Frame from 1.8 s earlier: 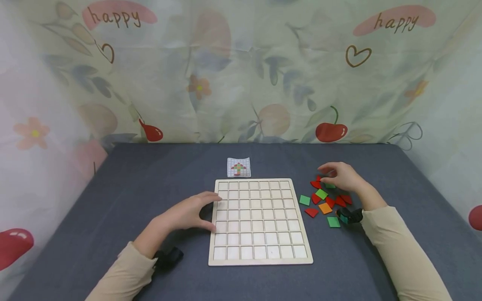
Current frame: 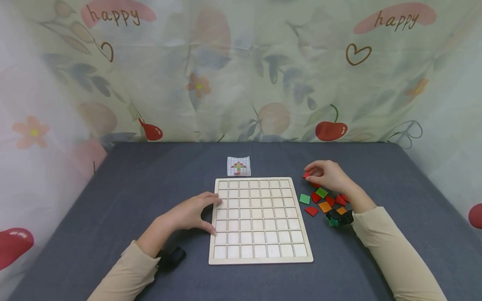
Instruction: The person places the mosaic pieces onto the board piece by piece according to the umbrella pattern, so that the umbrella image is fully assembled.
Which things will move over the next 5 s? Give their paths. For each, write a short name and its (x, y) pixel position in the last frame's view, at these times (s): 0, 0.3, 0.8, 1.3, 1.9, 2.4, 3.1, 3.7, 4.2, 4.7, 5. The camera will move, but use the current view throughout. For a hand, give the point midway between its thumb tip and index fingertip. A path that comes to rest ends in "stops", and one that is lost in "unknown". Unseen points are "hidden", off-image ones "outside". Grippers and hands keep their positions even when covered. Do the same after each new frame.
red triangle tile: (307, 175) (301, 177) (287, 180) (271, 186) (259, 189) (256, 192) stops
right hand: (304, 175) (298, 176) (285, 179) (269, 185) (258, 188) (254, 191) (254, 192) (286, 177) (309, 177) stops

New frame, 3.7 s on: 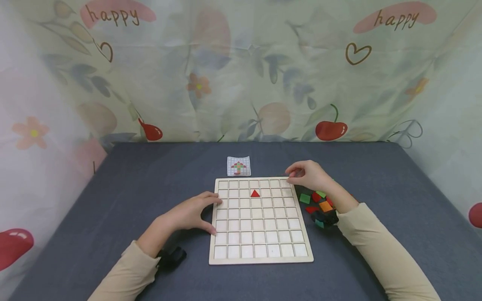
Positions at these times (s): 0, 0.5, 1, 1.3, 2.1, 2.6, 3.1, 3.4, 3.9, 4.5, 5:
red quarter-circle tile: (316, 183) (316, 183) (315, 181) (314, 178) (302, 178) (295, 178) (289, 186) (284, 187) (277, 192) (269, 199) (267, 200)
right hand: (286, 177) (309, 177) (310, 182) (310, 180) (297, 179) (289, 178) (285, 182) (283, 184) (278, 189) (269, 195) (268, 197)

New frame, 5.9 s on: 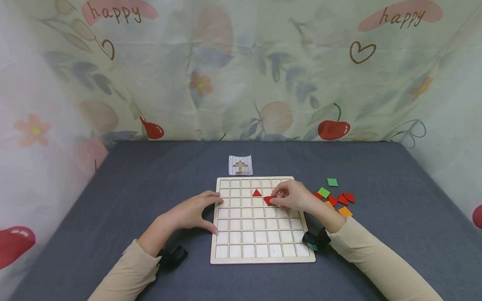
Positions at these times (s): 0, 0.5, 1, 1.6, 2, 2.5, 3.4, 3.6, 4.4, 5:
red quarter-circle tile: (313, 211) (313, 211) (313, 211) (313, 211) (313, 211) (313, 210) (303, 200) (299, 200) (288, 203) (283, 208)
right hand: (270, 199) (270, 201) (270, 201) (292, 191) (308, 206) (310, 210) (298, 202) (295, 201) (282, 205) (278, 210)

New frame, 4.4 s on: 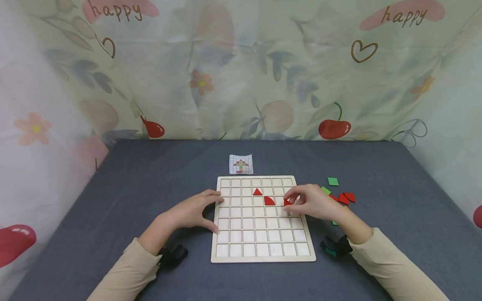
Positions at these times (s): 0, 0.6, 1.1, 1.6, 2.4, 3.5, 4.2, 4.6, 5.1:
red quarter-circle tile: (288, 202) (284, 207) (282, 208) stops
green square tile: (308, 198) (308, 198) (308, 198) (308, 198) (308, 198) (308, 198) (304, 194) (302, 193) (292, 194)
right hand: (283, 204) (278, 209) (277, 210) (277, 210) (303, 191) (308, 198) (305, 195) (303, 194) (293, 195)

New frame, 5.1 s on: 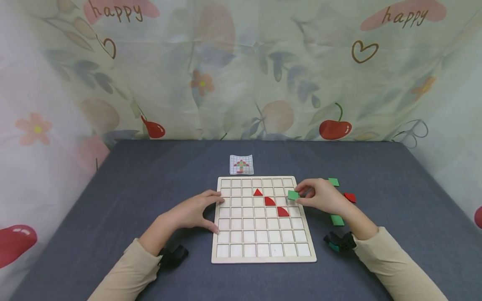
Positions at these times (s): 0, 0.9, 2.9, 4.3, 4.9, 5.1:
green square tile: (293, 195) (271, 197) (259, 201) stops
right hand: (294, 195) (273, 197) (260, 200) (320, 193) (323, 190) (320, 188)

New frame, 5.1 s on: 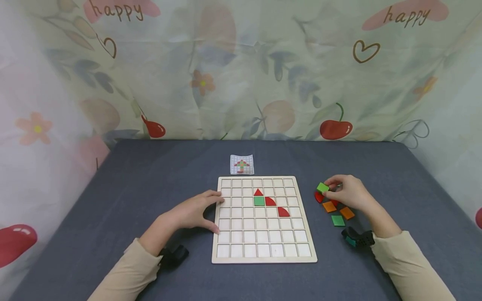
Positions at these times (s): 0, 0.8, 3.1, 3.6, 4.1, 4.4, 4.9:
lime green square tile: (322, 188) (299, 193) (272, 210) stops
right hand: (321, 188) (299, 193) (273, 210) (273, 210) (274, 209) (287, 199) (317, 196)

